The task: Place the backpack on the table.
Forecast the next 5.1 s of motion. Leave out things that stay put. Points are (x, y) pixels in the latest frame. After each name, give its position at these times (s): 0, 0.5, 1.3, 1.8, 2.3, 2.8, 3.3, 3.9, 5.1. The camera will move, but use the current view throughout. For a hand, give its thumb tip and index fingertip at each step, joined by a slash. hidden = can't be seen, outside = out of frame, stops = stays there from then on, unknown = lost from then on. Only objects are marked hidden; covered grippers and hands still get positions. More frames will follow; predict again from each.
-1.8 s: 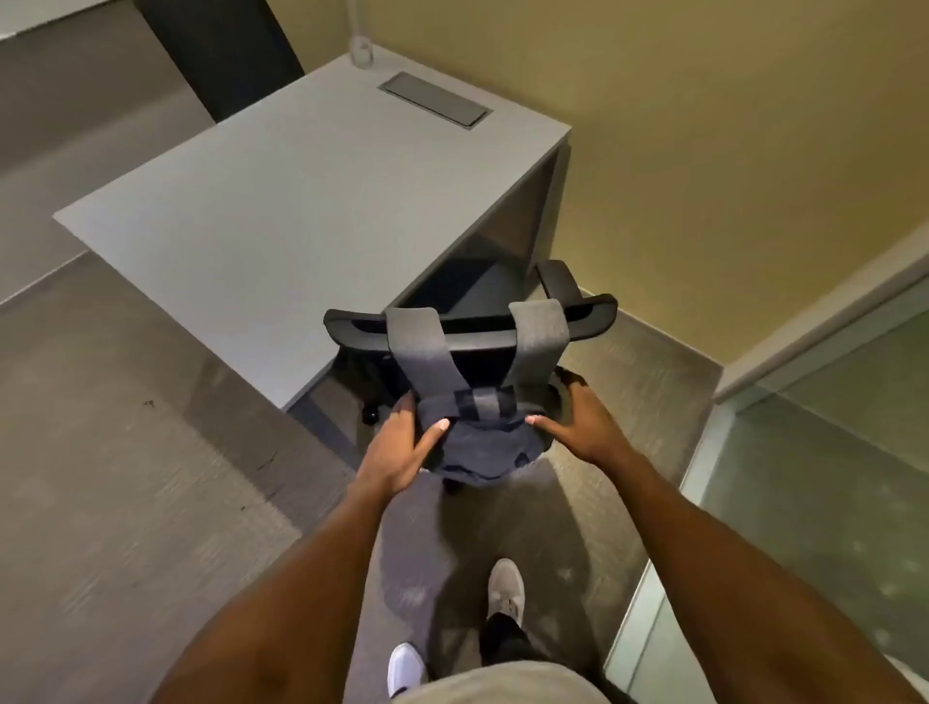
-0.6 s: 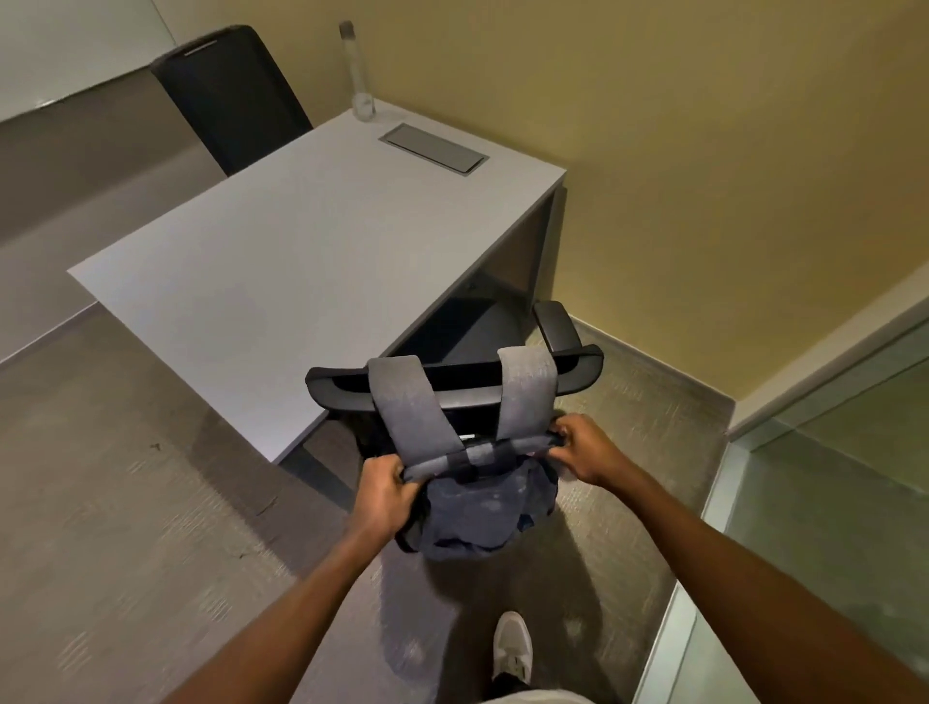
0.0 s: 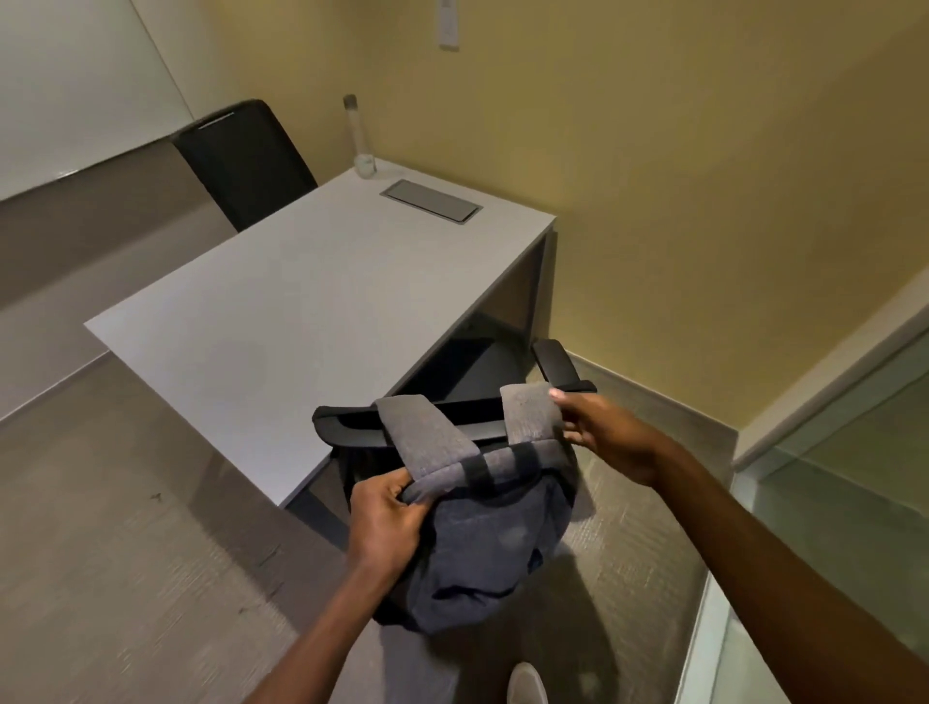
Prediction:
gray backpack: (479, 530) (494, 515) (500, 569) (437, 581) (389, 590) (326, 634) outside (487, 687) (762, 288)
left hand: (442, 484)/(441, 486) (460, 469)/(462, 471) (469, 515)/(464, 507) (416, 517)/(413, 519) (369, 516)/(364, 524) (309, 568)/(297, 590) (285, 619)/(283, 635) (473, 598)/(461, 619) (748, 203)/(758, 191)
right hand: (546, 393)/(531, 417) (552, 368)/(554, 350) (589, 474)/(582, 484) (455, 417)/(452, 401) (359, 412)/(358, 398) (288, 485)/(291, 477) (388, 527)/(390, 519) (602, 625)/(593, 587) (845, 227)/(846, 208)

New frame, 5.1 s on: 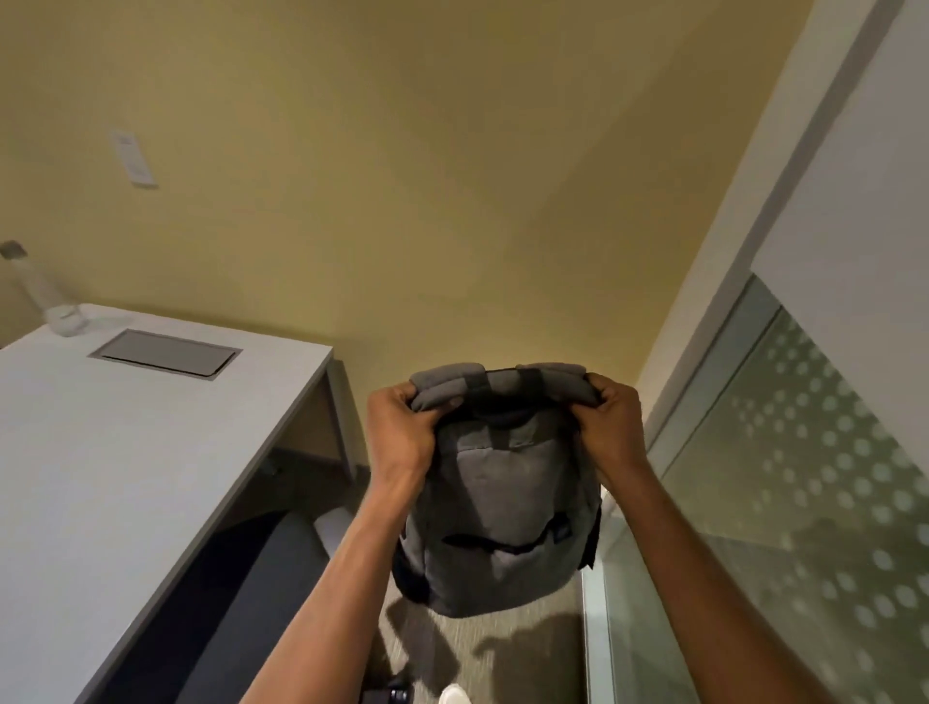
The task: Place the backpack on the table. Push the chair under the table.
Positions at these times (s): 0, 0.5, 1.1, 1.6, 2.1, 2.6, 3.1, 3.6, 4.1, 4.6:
gray backpack: (501, 494) (405, 358) (287, 319) (251, 312) (252, 299) (256, 303) (257, 300) stops
left hand: (457, 397)/(460, 387) (342, 283)/(341, 286) (214, 241)/(218, 243) (190, 221)/(191, 222) (254, 277)/(225, 280) (258, 277)/(224, 275) (266, 280)/(225, 275) (275, 282)/(231, 275) (320, 357)/(282, 341) (351, 430)/(318, 413)
right hand: (563, 396)/(556, 380) (433, 281)/(420, 267) (304, 239)/(304, 227) (263, 229)/(266, 228) (274, 214)/(280, 219) (288, 228)/(301, 249) (287, 231)/(309, 248) (303, 237)/(323, 245) (354, 321)/(372, 315) (380, 419)/(392, 399)

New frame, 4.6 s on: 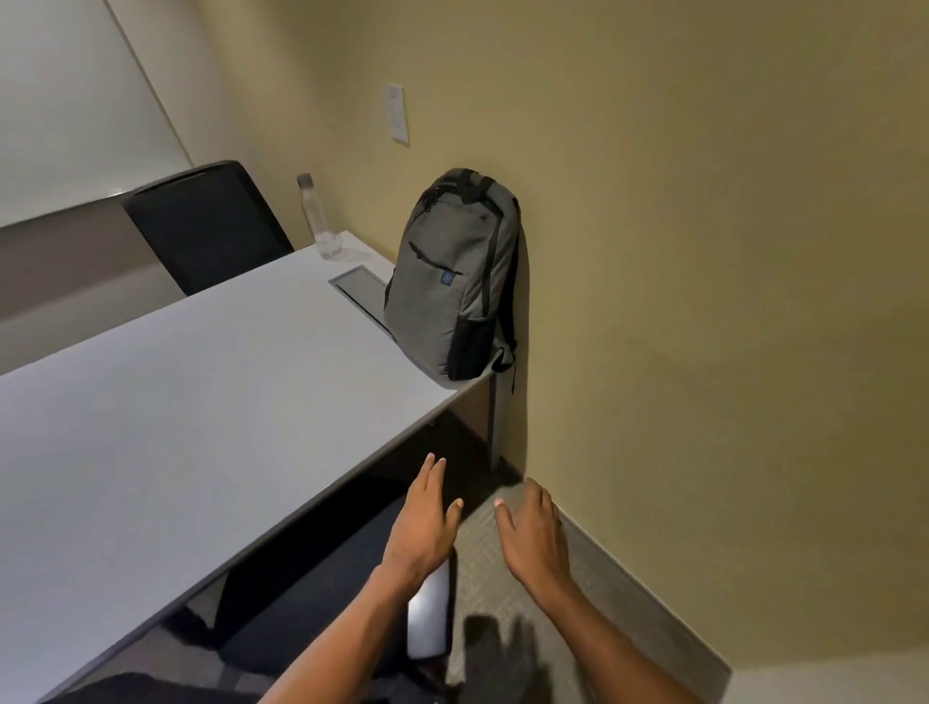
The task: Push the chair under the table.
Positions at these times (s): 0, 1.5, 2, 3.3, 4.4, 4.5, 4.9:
black office chair: (319, 610) outside outside (329, 538) (335, 544) (334, 541) (325, 520)
left hand: (461, 501)/(439, 457) outside outside (252, 531)/(252, 551) (265, 543)/(255, 568) (265, 533)/(253, 559) (257, 503)/(244, 531)
right hand: (499, 502)/(528, 477) outside outside (305, 514)/(325, 488) (317, 515)/(327, 493) (315, 508)/(324, 486) (299, 478)/(310, 460)

